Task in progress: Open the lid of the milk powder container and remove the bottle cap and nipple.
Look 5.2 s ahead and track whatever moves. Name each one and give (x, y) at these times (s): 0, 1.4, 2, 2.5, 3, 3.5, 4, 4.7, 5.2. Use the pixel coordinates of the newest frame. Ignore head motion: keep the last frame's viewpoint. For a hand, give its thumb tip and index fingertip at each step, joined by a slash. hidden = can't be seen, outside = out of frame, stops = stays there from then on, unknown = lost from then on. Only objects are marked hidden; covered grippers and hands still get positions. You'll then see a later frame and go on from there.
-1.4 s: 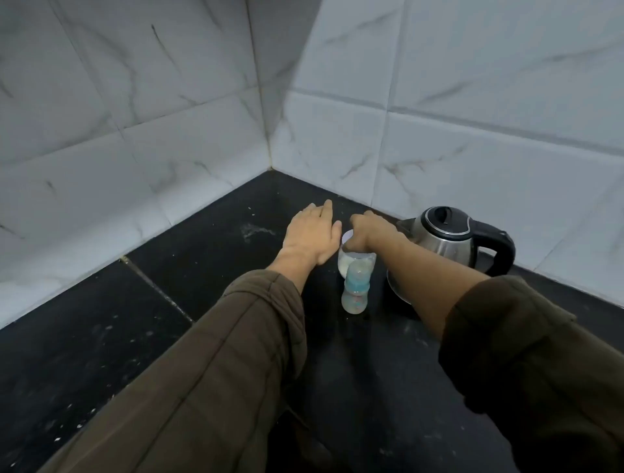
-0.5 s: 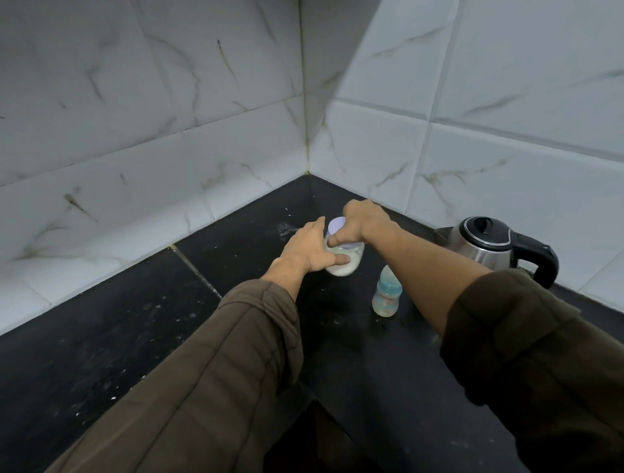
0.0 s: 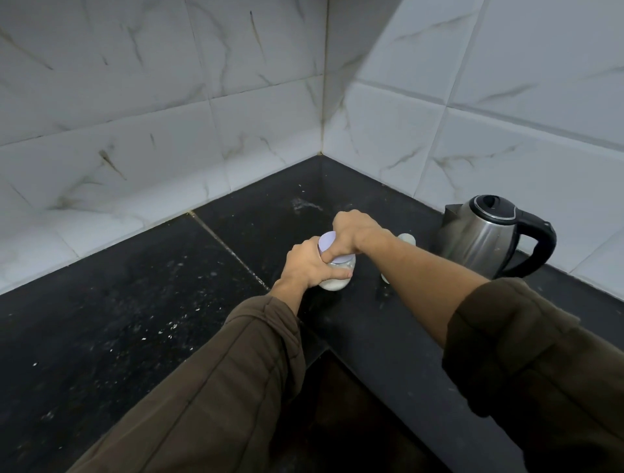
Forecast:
glass jar of milk powder: (337, 270) (328, 291) (333, 279) stops
lavender jar lid: (331, 242) (326, 266) (306, 229) (289, 250) (291, 262) stops
clear baby bottle: (387, 276) (387, 276) (387, 276) (387, 276) (387, 276) (387, 276) (398, 273) (416, 273) (396, 269)
clear dome bottle cap: (406, 241) (406, 241) (406, 241) (406, 241) (406, 241) (406, 241) (407, 243) (434, 236) (453, 256)
bottle nipple with teal ring: (401, 255) (401, 255) (401, 255) (401, 255) (401, 255) (401, 255) (401, 255) (423, 251) (403, 241)
left hand: (350, 274)/(329, 254) (341, 299)/(323, 272) (304, 283)/(277, 260) (253, 270)/(254, 261) (266, 254)/(269, 245) (361, 230)/(363, 219) (410, 271)/(392, 243) (435, 267)/(420, 252) (417, 254)/(399, 241)
right hand: (325, 261)/(341, 243) (321, 281)/(324, 245) (304, 239)/(319, 229) (293, 264)/(301, 249) (303, 252)/(308, 244) (391, 228)/(396, 215) (402, 259)/(402, 245) (430, 245)/(432, 233) (457, 262)/(452, 249)

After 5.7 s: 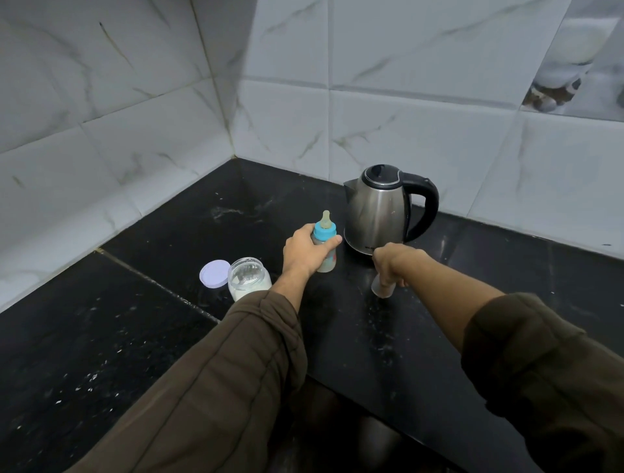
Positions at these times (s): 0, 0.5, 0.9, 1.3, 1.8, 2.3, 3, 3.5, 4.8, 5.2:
clear baby bottle: (326, 257) (329, 259) (329, 255) (320, 250) (319, 249) (318, 245) (314, 245) (314, 244) (313, 247) (314, 254)
bottle nipple with teal ring: (325, 228) (328, 231) (327, 223) (320, 221) (320, 221) (316, 218) (316, 220) (314, 217) (356, 284) (365, 278)
left hand: (340, 237)/(322, 230) (343, 242)/(325, 233) (345, 239)/(331, 231) (334, 243)/(320, 237) (334, 244)/(320, 234) (332, 241)/(318, 230) (330, 241)/(314, 228) (331, 242)/(317, 230) (328, 248)/(311, 240) (328, 257)/(313, 248)
right hand: (392, 285)/(393, 274) (375, 290)/(381, 265) (316, 232)/(335, 223) (312, 230)/(328, 220) (310, 230)/(315, 204) (319, 227)/(307, 201) (309, 218)/(325, 214) (316, 222)/(318, 212) (358, 286)/(357, 271) (371, 279)/(369, 268)

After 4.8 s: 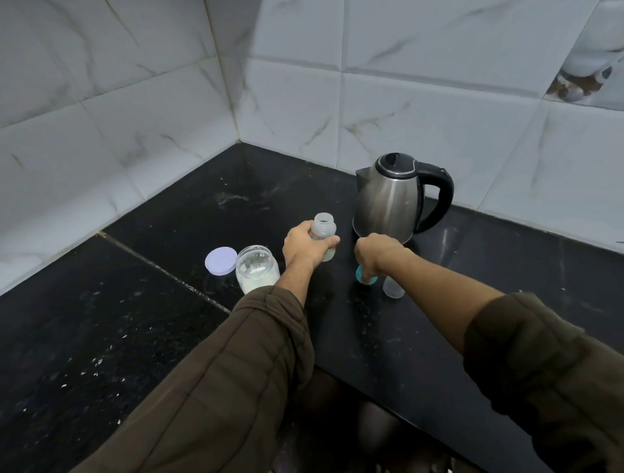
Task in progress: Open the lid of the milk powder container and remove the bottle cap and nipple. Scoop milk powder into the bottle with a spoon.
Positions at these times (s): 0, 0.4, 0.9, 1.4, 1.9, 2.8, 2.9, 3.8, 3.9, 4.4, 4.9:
glass jar of milk powder: (257, 271) (257, 271) (257, 271) (257, 271) (257, 271) (247, 276) (245, 273) (229, 228) (232, 225) (252, 222) (253, 218)
clear baby bottle: (324, 237) (324, 244) (319, 258) (318, 260) stops
small mint measuring spoon: hidden hidden hidden hidden hidden hidden hidden (239, 225) (242, 223) (259, 219) (257, 213)
left hand: (339, 239)/(321, 230) (338, 247)/(322, 238) (333, 261)/(316, 250) (338, 269)/(300, 241) (245, 222)/(242, 199) (265, 290)/(254, 263) (264, 286)/(252, 256) (255, 246)/(232, 211) (256, 244)/(234, 208) (271, 241)/(249, 208) (273, 236)/(247, 205)
right hand: (368, 278)/(367, 262) (381, 270)/(379, 259) (362, 254)/(368, 237) (362, 244)/(362, 232) (277, 208)/(272, 213) (263, 267)/(267, 261) (261, 262)/(266, 257) (252, 217)/(252, 219) (253, 216)/(254, 217) (269, 214)/(275, 215) (267, 208)/(280, 204)

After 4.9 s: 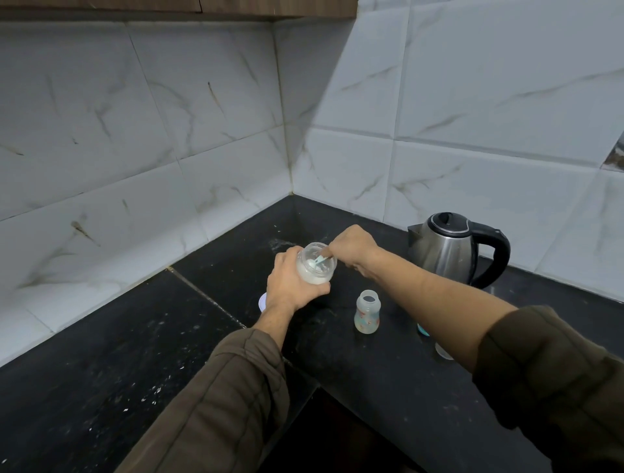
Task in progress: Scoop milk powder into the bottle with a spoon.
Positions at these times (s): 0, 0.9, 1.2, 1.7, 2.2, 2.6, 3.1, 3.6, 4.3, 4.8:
glass jar of milk powder: (316, 265) (325, 273) (322, 307) (310, 314) stops
clear baby bottle: (367, 312) (367, 312) (367, 312) (367, 312) (367, 312) (369, 311) (370, 303) (372, 293) (377, 295) (378, 310)
small mint measuring spoon: (318, 260) (332, 255) (361, 260) (375, 272) (379, 273) (379, 280) (374, 279) (379, 267) (380, 274) (381, 264)
left hand: (330, 283)/(308, 253) (342, 282)/(313, 263) (341, 314)/(310, 299) (335, 321)/(295, 307) (389, 301)/(354, 274) (382, 313)/(364, 302) (382, 300)/(371, 299) (385, 290)/(373, 284) (386, 291)/(372, 281) (391, 317)/(373, 301)
right hand: (326, 257)/(340, 254) (349, 250)/(353, 259) (378, 261)/(379, 269) (394, 273)/(392, 281) (396, 272)/(399, 281) (396, 278)/(396, 286) (389, 279)/(385, 282) (393, 274)/(390, 273) (394, 278)/(389, 276) (399, 262)/(396, 266)

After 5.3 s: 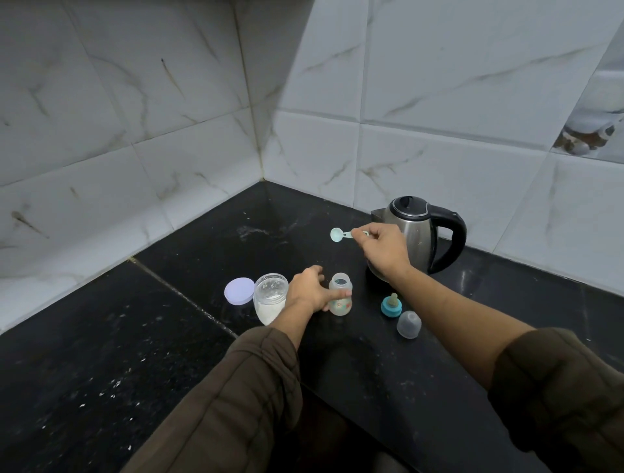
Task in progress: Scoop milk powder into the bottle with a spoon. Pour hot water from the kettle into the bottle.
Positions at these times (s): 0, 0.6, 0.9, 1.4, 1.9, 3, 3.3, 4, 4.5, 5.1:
clear baby bottle: (340, 295) (340, 295) (340, 295) (340, 295) (340, 295) (357, 244) (348, 236) (357, 214) (361, 220) (359, 223)
small mint measuring spoon: (342, 234) (275, 285) (275, 290) (276, 290) (277, 289) hidden hidden hidden hidden hidden
steel electric kettle: (405, 239) (405, 239) (405, 239) (405, 239) (405, 239) (405, 245) (404, 231) (426, 205) stops
left hand: (346, 286)/(317, 263) (230, 252)/(229, 241) (227, 251)/(228, 242) (310, 255)/(314, 239) (354, 303)/(337, 269) (368, 247)/(355, 234) (358, 242)/(343, 227) (368, 220)/(353, 201) (369, 229)/(361, 211) (366, 233)/(359, 213)
right hand: (355, 229)/(351, 232) (276, 276)/(280, 275) (269, 279)/(275, 277) (334, 222)/(337, 231) (420, 224)/(420, 213) (425, 215)/(437, 239) (419, 192)/(456, 216) (407, 158)/(457, 161) (403, 164)/(450, 163) (398, 167)/(439, 170)

